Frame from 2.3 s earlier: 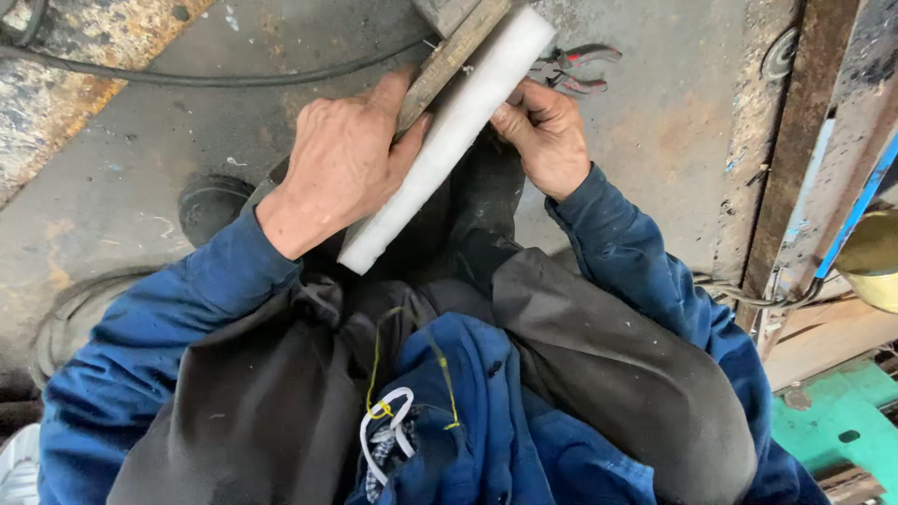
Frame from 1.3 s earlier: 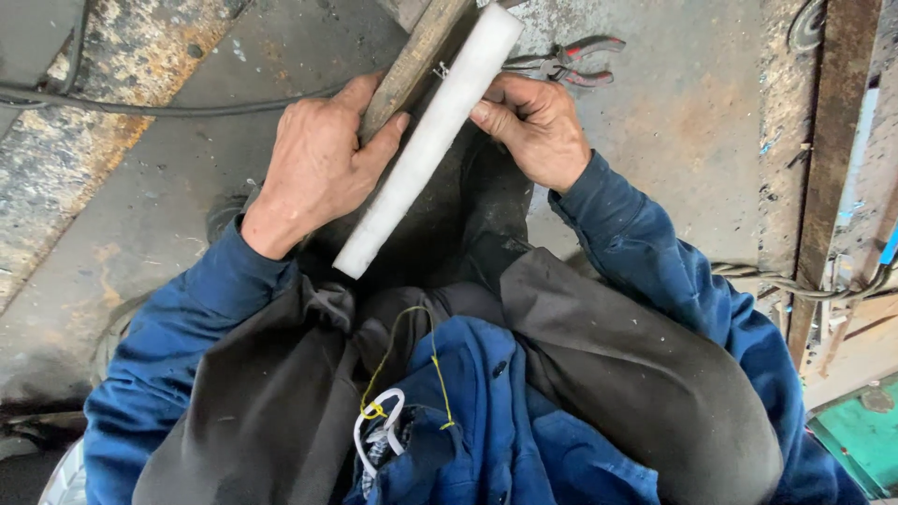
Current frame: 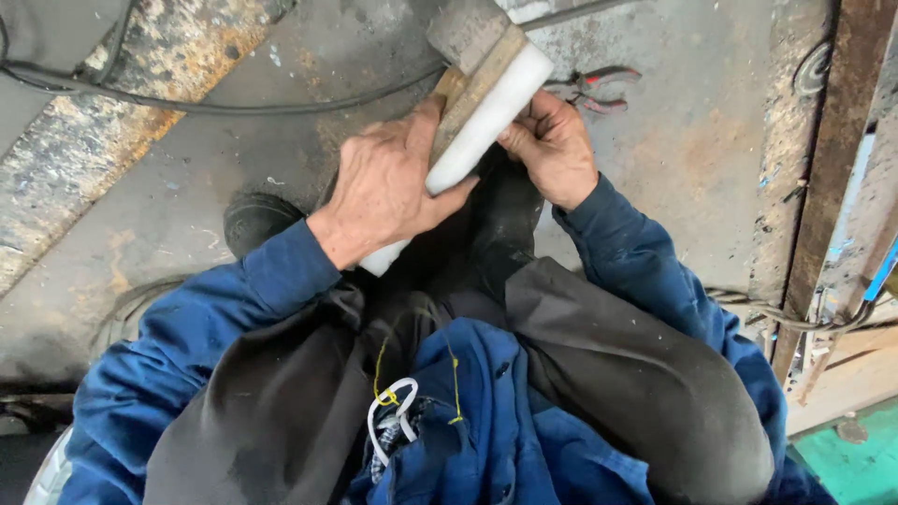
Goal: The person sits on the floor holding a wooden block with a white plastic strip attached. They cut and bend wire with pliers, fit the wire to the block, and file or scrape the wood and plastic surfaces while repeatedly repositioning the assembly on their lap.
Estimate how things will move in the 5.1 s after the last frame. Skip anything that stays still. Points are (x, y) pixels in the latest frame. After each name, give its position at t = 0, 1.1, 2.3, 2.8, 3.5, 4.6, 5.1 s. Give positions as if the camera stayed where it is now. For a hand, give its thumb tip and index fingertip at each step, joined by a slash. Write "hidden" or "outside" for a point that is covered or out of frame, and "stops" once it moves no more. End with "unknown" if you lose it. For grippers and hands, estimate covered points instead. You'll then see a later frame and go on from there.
wooden block with white pad: (456, 133) (447, 132) (413, 131) (409, 117) (411, 121) (293, 148) (388, 165)
left hand: (466, 184)/(434, 91) (456, 193)/(429, 89) (357, 132)/(361, 75) (393, 88)/(325, 19) (388, 78)/(351, 56) (278, 95)/(322, 74) (321, 84)/(400, 118)
right hand: (499, 125)/(495, 109) (545, 108)/(549, 36) (486, 64)/outside (433, 71)/(490, 12) (424, 83)/(493, 10) (466, 95)/(466, 26) (460, 77)/(469, 47)

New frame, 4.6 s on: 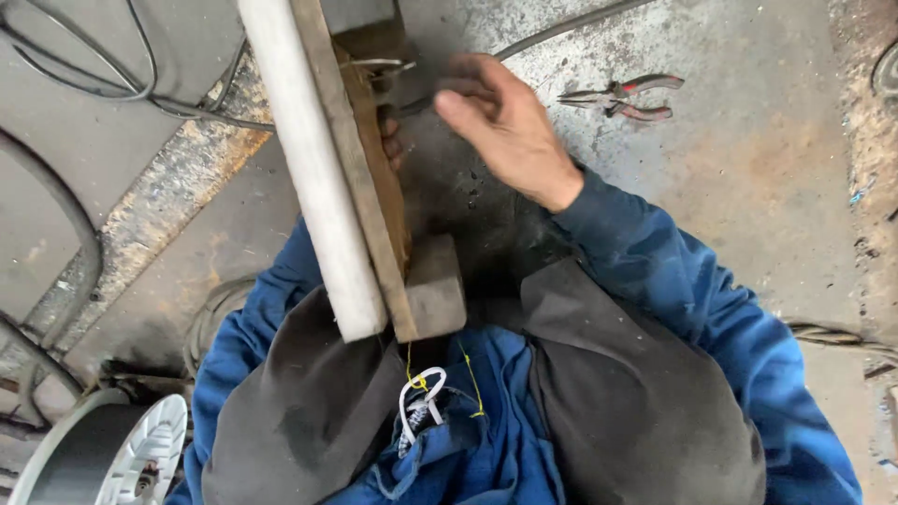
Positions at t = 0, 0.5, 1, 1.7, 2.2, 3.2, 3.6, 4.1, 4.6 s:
wooden block with white pad: (344, 168) (402, 173) (423, 143) (410, 143) (390, 148) (391, 158) (390, 149) (401, 146) (404, 151)
left hand: (332, 128)/(367, 110) (353, 115)/(417, 136) (386, 124)/(411, 132) (382, 99)/(341, 56) (366, 109)/(326, 62) (380, 98)/(333, 69) (365, 103)/(337, 67) (376, 110)/(338, 63) (375, 116)/(311, 72)
right hand: (446, 108)/(448, 55) (445, 96)/(459, 71) (465, 72)/(508, 40) (447, 100)/(461, 50) (424, 125)/(415, 81) (413, 136)/(386, 93) (411, 114)/(399, 91) (412, 98)/(442, 30) (412, 100)/(440, 39)

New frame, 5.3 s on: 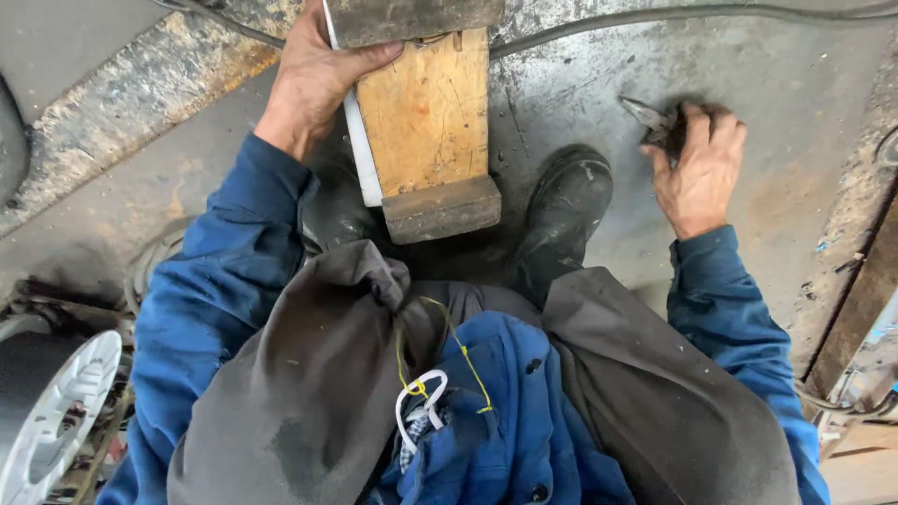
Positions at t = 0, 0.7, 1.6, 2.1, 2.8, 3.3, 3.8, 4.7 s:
red-handled needle-nose pliers: (662, 123) (535, 126) (469, 49) (466, 50) (475, 59) (483, 61) (497, 54) (482, 63)
left hand: (394, 52)/(372, 6) (417, 38)/(376, 6) unknown
right hand: (646, 152)/(690, 105) (530, 156)/(560, 144) (520, 87)/(516, 56) (523, 92)/(513, 60) (519, 92)/(524, 47) (527, 96)/(537, 44) (558, 90)/(555, 62) (507, 102)/(538, 91)

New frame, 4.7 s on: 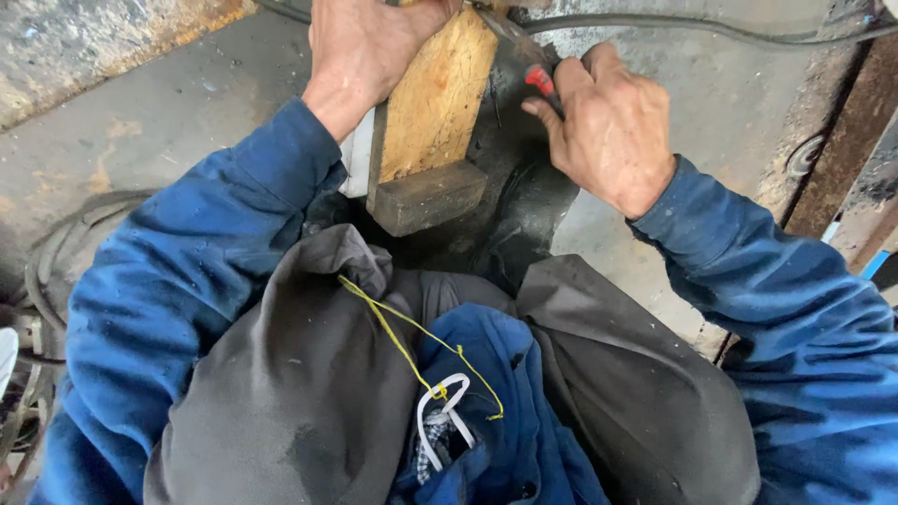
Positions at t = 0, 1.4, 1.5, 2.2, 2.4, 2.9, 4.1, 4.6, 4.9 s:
wooden block with white pad: (424, 98) (437, 120) (436, 119) (464, 122) (477, 118) (582, 133) (464, 85) (466, 95) (473, 97)
red-handled needle-nose pliers: (533, 63) (541, 86) (540, 85) (558, 84) hidden hidden (615, 111) stops
left hand: (447, 3)/outside (447, 53)/(419, 26) (445, 50)/(422, 22) (480, 93)/(461, 38) (520, 128)/(490, 33) (558, 189)/(562, 49) (455, 57)/(410, 29) (492, 50)/(440, 6) (490, 57)/(436, 14)
right hand: (538, 105)/(574, 98) (574, 121)/(593, 107) (579, 125)/(592, 107) (542, 93)/(531, 78) (527, 102)/(535, 78) (510, 129)/(525, 86) (509, 45)/outside (510, 70)/outside (504, 75)/outside

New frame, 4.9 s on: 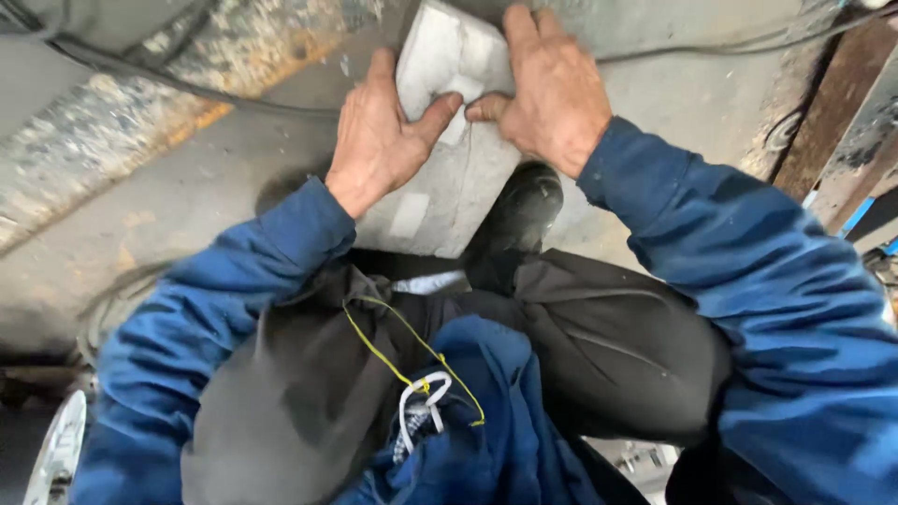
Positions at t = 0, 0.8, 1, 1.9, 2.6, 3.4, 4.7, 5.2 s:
wooden block with white pad: (446, 137) (443, 137) (437, 143) (433, 148) (413, 160) (405, 161) (393, 151) (380, 161)
left hand: (454, 102)/(402, 72) (457, 105)/(405, 67) (458, 113)/(403, 74) (394, 149)/(364, 100) (382, 154)/(365, 107) (382, 137)/(327, 67) (412, 168)/(361, 72) (442, 170)/(375, 56)
right hand: (472, 114)/(513, 20) (474, 111)/(498, 23) (474, 118)/(506, 45) (491, 149)/(562, 64) (442, 211)/(434, 170) (431, 256)/(438, 179) unknown

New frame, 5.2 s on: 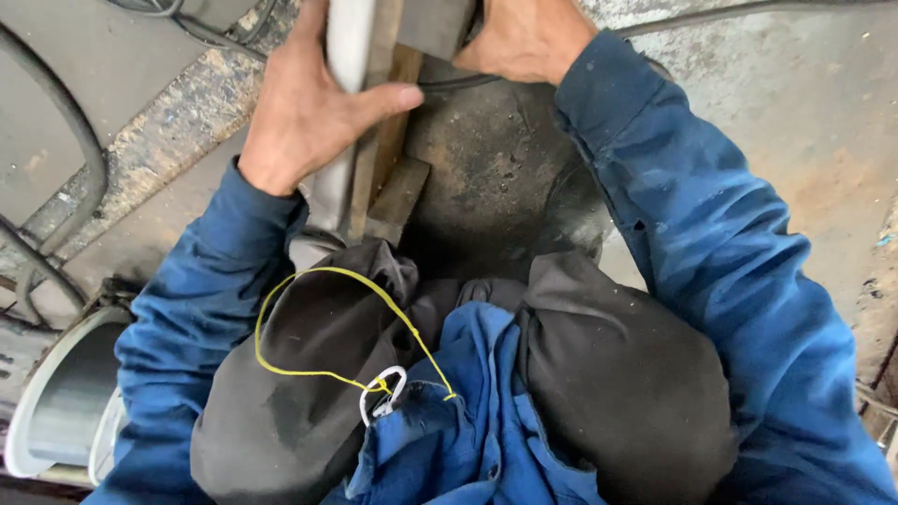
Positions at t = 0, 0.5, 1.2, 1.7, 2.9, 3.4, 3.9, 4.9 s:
wooden block with white pad: (376, 105) (383, 106) (381, 110) (363, 117) (349, 120) (357, 118) (360, 120) (365, 114)
red-handled needle-nose pliers: (581, 70) (581, 70) (581, 70) (622, 67) (435, 97) (393, 77) (385, 79) (403, 68)
left hand: (416, 105)/outside (388, 83)/(350, 3) (379, 73)/(349, 13) (347, 65)/(333, 26) (339, 48)/(322, 45) (346, 40)/(336, 47) (346, 40)/(345, 41) (352, 38)/(346, 44)
right hand: (454, 66)/(461, 3) (447, 56)/(466, 9) (448, 80)/(454, 46) (629, 94)/(652, 62) (471, 109)/(480, 90) (453, 93)/(453, 73) (443, 97)/(447, 75) (445, 85)/(463, 72)

